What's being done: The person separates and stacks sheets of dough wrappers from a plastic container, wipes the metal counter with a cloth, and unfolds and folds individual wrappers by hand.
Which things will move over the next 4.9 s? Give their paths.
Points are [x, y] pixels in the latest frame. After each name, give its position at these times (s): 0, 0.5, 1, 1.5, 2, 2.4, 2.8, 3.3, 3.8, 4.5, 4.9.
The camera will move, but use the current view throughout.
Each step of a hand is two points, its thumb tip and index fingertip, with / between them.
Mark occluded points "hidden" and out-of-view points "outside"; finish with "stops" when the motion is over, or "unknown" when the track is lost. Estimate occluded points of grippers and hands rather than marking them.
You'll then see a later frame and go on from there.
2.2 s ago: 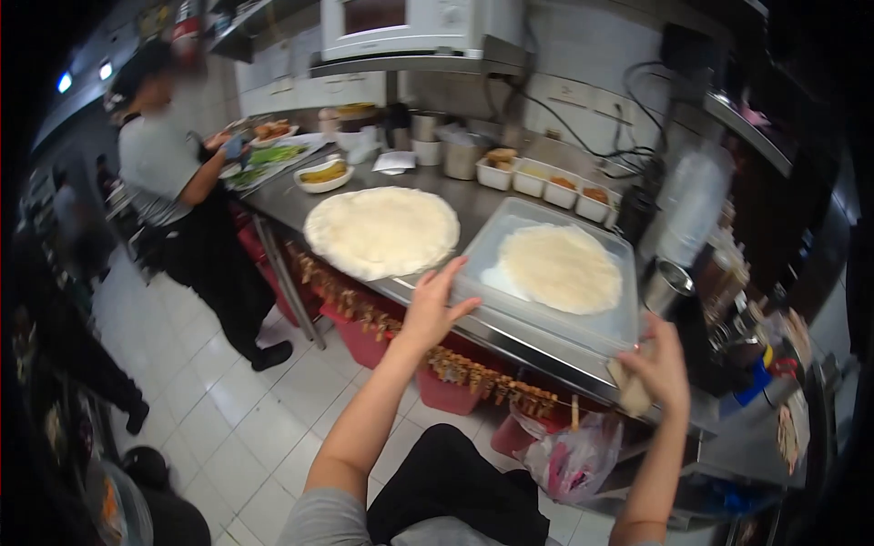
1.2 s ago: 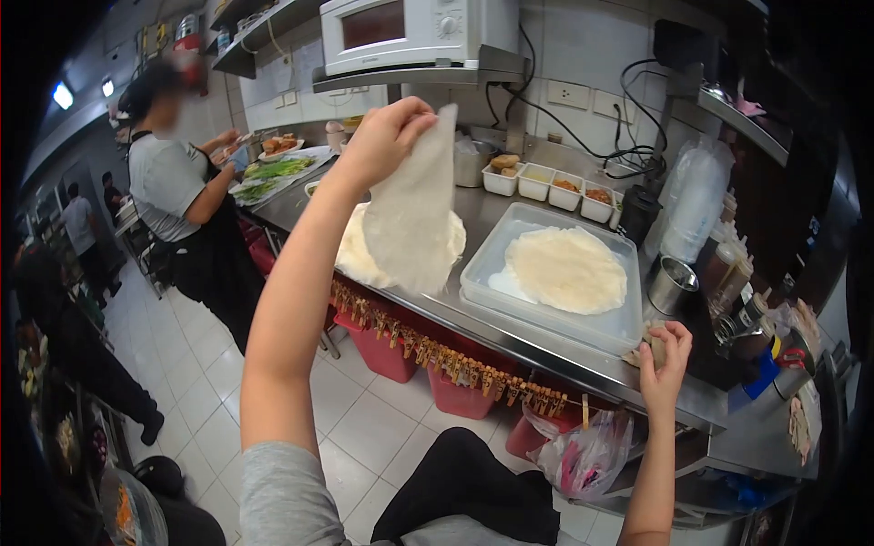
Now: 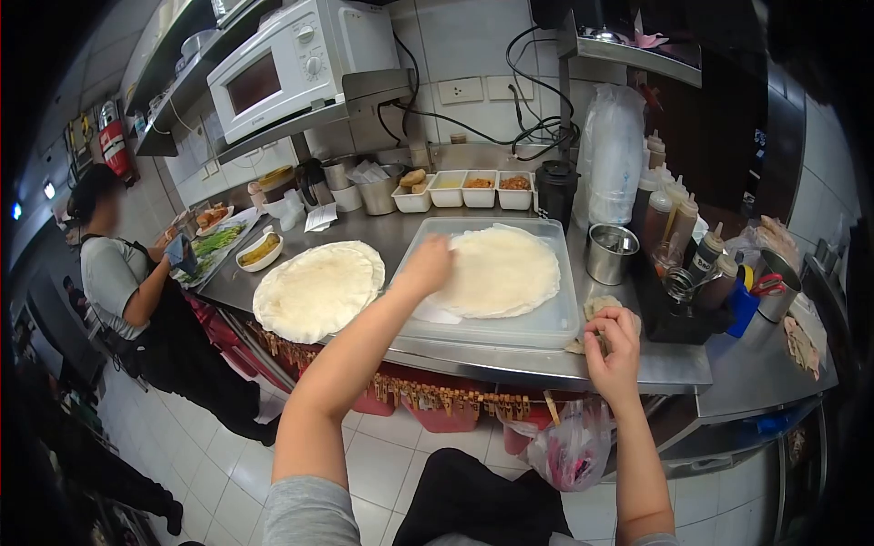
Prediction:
thin round dough wrapper: hidden hidden hidden [297, 271] [385, 493] [435, 481] [425, 477] [433, 480] [438, 481] stops
thin round dough wrapper: hidden hidden hidden [296, 274] [381, 496] [430, 483] [421, 479] [427, 481] [432, 482] stops
left hand: [458, 257]/[446, 241] [444, 265]/[425, 252] [323, 335]/[330, 299] [261, 282]/[273, 284] [376, 457]/[391, 466] [434, 483]/[443, 475] [448, 504]/[444, 478] [447, 500]/[444, 479] [438, 489]/[441, 480] [445, 485]/[446, 490] [444, 481]/[444, 487]
right hand: [593, 336]/[595, 329] [589, 337]/[590, 333] [588, 337]/[588, 334] [488, 434]/[485, 433] [391, 485]/[394, 461] [455, 484]/[454, 481] [450, 487]/[442, 480] [449, 492]/[445, 474] [445, 501]/[450, 487] [452, 495]/[460, 480] [448, 471]/[455, 462]

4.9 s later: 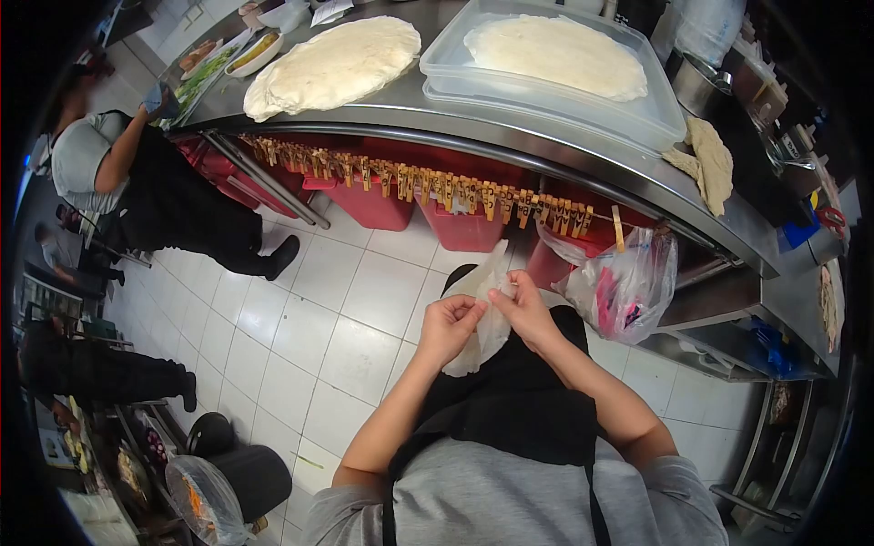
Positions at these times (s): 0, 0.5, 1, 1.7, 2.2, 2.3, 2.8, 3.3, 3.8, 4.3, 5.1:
thin round dough wrapper: [485, 303] [477, 332] [493, 291] [483, 321] [534, 285] [534, 283] [532, 285] [545, 281] [579, 254] [621, 266] outside
thin round dough wrapper: [477, 303] [463, 336] [465, 294] [468, 317] [455, 278] [450, 280] [471, 285] [440, 293] [396, 267] [377, 291] [332, 336]
left hand: [485, 305]/[483, 312] [476, 292]/[467, 281] [439, 265]/[442, 274] [471, 248]/[468, 251] [421, 253]/[411, 270] [405, 256]/[400, 276] [473, 251]/[470, 253] [417, 251]/[403, 257] [318, 251]/[317, 276] [288, 266]/[294, 283] [293, 298]/[295, 320]
right hand: [490, 291]/[497, 280] [484, 309]/[482, 293] [506, 274]/[507, 257] [516, 293]/[501, 252] [564, 253]/[557, 261] [577, 251]/[568, 258] [542, 289]/[530, 234] [570, 229]/[579, 245] [665, 209]/[665, 234] [721, 203]/[710, 214] outside

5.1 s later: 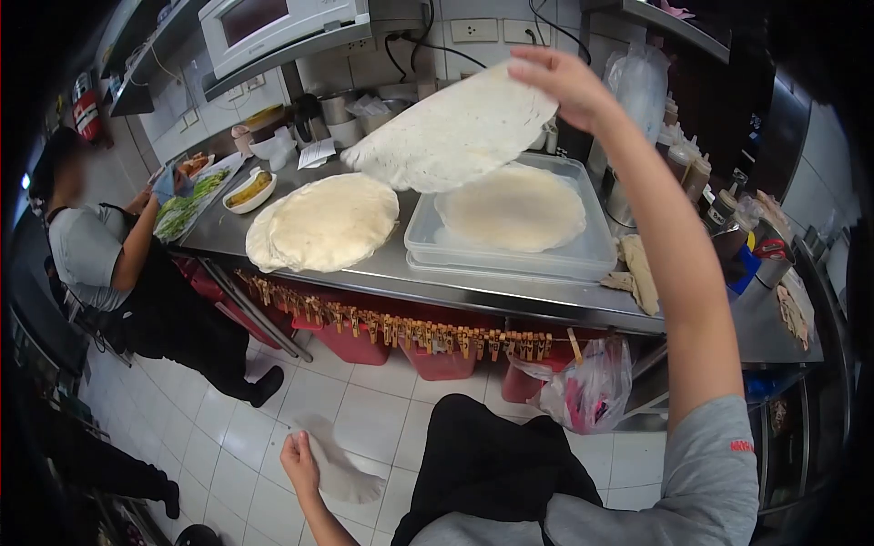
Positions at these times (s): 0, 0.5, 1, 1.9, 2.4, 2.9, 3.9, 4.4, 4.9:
thin round dough wrapper: [457, 132] [510, 204] hidden hidden hidden hidden hidden hidden hidden
thin round dough wrapper: [339, 464] [333, 452] [549, 215] [516, 211] stops
stack of dough wrappers: hidden hidden hidden hidden [334, 212] [323, 202] [436, 464] [456, 427] [457, 430]
stack of dough wrappers: hidden hidden hidden hidden hidden [327, 206] [442, 463] [464, 426] [474, 433]
left hand: [302, 431]/[304, 450] [311, 403]/[314, 421] [527, 70]/[530, 82] [511, 205]/[500, 166] [376, 273]/[366, 213] [297, 233]/[301, 220] [435, 399]/[441, 414] [479, 450]/[477, 439] [450, 428]/[450, 429]
right hand: [507, 72]/[509, 55] [558, 211]/[558, 183] [579, 174]/[577, 171] [554, 216]/[556, 185] [546, 245]/[547, 212] [559, 181]/[559, 172] [453, 459]/[444, 422] [489, 419]/[477, 412] [488, 441]/[475, 413]

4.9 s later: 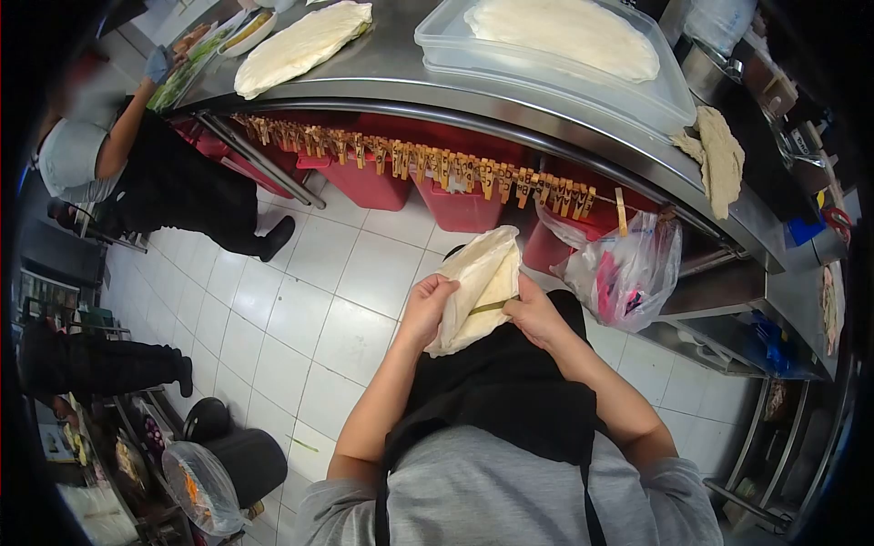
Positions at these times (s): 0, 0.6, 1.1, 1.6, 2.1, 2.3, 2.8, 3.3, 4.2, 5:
stack of dough wrappers: [464, 287] [450, 282] [431, 310] [426, 293] [422, 281] [427, 283] [423, 289] [431, 291] [475, 261] [428, 279]
stack of dough wrappers: [485, 293] [473, 286] [454, 306] [464, 288] [466, 278] [474, 279] [479, 286] [485, 287] [487, 272] [510, 270]
left hand: [457, 282]/[457, 285] [433, 267]/[434, 265] [442, 260]/[434, 233] [431, 240]/[428, 234] [434, 232]/[428, 225] [433, 233]/[431, 230] [413, 237]/[412, 232] [418, 229]/[414, 230] [377, 224]/[384, 215] [398, 242]/[388, 252]
right hand: [500, 306]/[490, 269] [492, 295]/[484, 271] [475, 305]/[462, 282] [473, 245]/[471, 219] [458, 238]/[451, 224] [465, 230]/[469, 206] [467, 241]/[462, 227] [469, 220]/[477, 222] [499, 224]/[500, 234] [515, 220]/[521, 235]

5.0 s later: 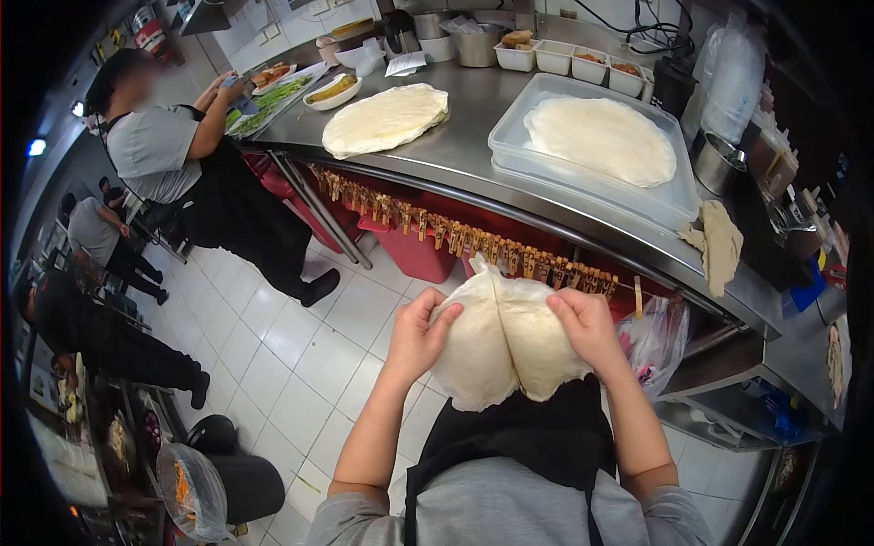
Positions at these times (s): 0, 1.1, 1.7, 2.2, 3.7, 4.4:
stack of dough wrappers: [474, 341] [281, 135] [421, 119] stops
stack of dough wrappers: [544, 337] [698, 316] [535, 336] [495, 359] [506, 362] [503, 359]
left hand: [460, 306]/[450, 313] [249, 63]/[257, 68] [483, 248]/[485, 230] [519, 380]/[518, 363] [497, 340]/[504, 346] [499, 335]/[502, 351]
right hand: [551, 299]/[554, 311] [735, 322]/[720, 324] [529, 312]/[516, 316] [543, 353]/[536, 347] [534, 346]/[535, 352] [527, 340]/[522, 355]

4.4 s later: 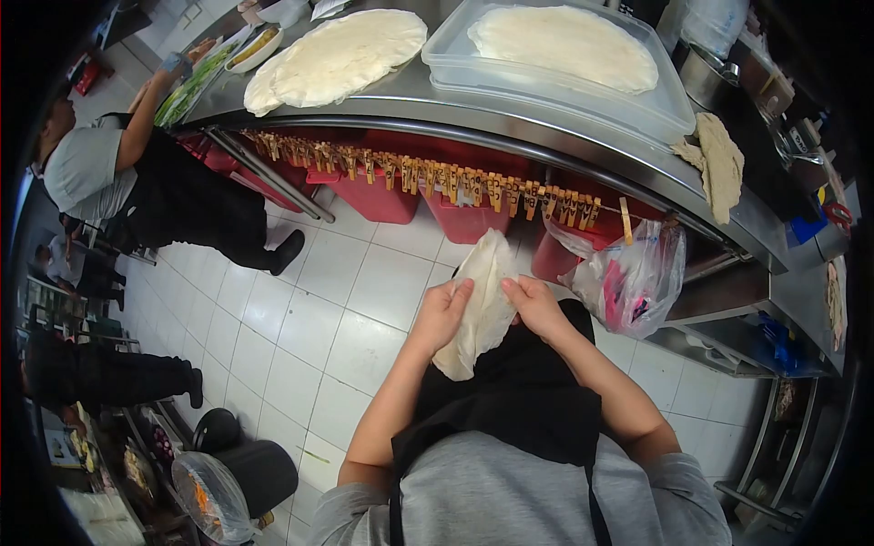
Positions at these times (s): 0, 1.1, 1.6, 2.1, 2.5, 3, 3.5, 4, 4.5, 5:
stack of dough wrappers: [478, 304] [441, 287] [453, 309] [445, 289] [451, 311] [458, 317] [462, 324] [464, 325] [465, 300] [472, 325]
left hand: [469, 279]/[477, 296] [438, 271]/[417, 251] [436, 273]/[429, 274] [379, 277]/[375, 288] [428, 260]/[431, 247] [447, 263]/[439, 238] [454, 271]/[443, 243] [457, 270]/[443, 262] [439, 278]/[408, 255] [470, 305]/[473, 298]
right hand: [503, 280]/[500, 297] [442, 283]/[444, 255] [467, 279]/[461, 253] [489, 277]/[482, 253] [477, 302]/[461, 277] [459, 275]/[459, 244] [471, 275]/[466, 248] [474, 273]/[467, 247] [490, 256]/[482, 231] [483, 306]/[480, 245]

